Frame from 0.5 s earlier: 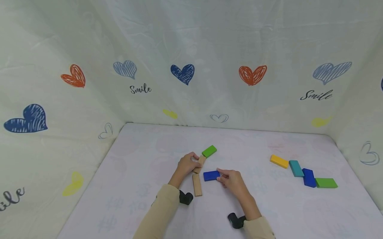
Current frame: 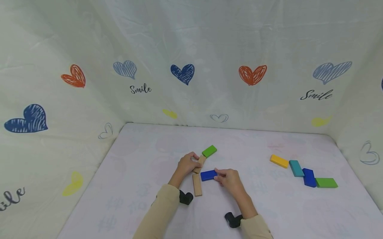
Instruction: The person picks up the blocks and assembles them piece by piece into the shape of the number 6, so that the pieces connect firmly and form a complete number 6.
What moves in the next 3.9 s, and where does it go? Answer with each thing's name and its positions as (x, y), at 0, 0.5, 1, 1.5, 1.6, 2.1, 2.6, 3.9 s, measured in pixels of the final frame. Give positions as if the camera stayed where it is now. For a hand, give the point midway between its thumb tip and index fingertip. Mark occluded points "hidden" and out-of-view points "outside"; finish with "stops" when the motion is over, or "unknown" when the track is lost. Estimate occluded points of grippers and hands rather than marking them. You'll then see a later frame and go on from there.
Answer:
right hand: (213, 176) (213, 175) (213, 173) (212, 172) (212, 172) (211, 172) (211, 171) (277, 172)

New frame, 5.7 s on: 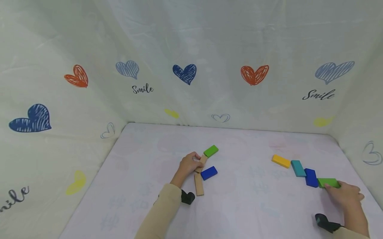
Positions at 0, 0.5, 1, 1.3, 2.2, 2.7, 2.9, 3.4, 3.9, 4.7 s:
green block: (329, 183) (329, 182) (330, 183) (330, 183) (285, 173) (255, 173) (250, 172) (237, 172) (231, 171) (227, 171)
right hand: (337, 188) (337, 187) (339, 187) (342, 186) (292, 170) (261, 172) (256, 172) (243, 171) (236, 172) (231, 173)

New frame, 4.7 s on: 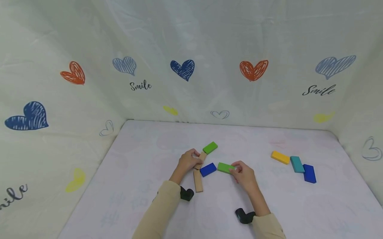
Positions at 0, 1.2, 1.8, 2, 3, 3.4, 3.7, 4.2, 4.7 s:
right hand: (230, 169) (230, 169) (232, 171) (232, 171) (300, 166) (303, 167) (302, 167) (300, 170) (300, 172)

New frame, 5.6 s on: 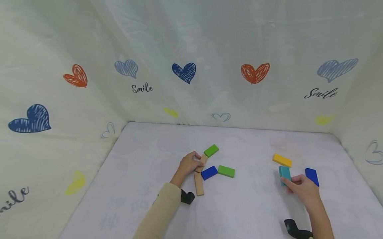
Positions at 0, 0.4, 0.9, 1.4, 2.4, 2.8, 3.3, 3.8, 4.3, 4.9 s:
teal block: (285, 175) (271, 178) (259, 183) (246, 186) (238, 187) stops
right hand: (287, 181) (273, 184) (259, 182) (247, 185) (239, 184) (239, 184) (239, 183) (240, 182) (261, 176) (289, 165)

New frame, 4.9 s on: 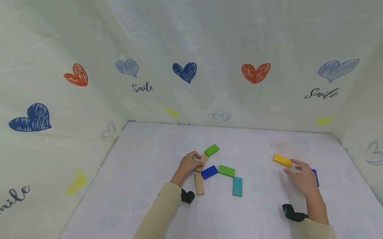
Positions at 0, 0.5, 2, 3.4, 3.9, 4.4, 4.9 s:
yellow block: (282, 161) (283, 160) (282, 162) (264, 179) (247, 191) (229, 202) (218, 202)
right hand: (289, 165) (293, 165) (291, 167) (272, 187) (254, 199) (236, 208) (224, 208)

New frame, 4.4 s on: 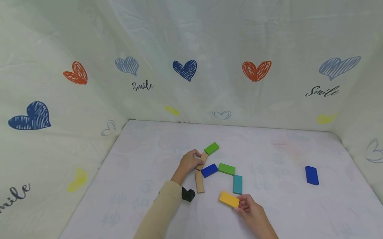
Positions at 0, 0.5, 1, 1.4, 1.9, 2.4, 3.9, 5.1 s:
yellow block: (229, 200) (218, 200) (214, 201) (212, 199) stops
right hand: (236, 206) (224, 206) (218, 206) (217, 205) (216, 204) (222, 201) (318, 184) unknown

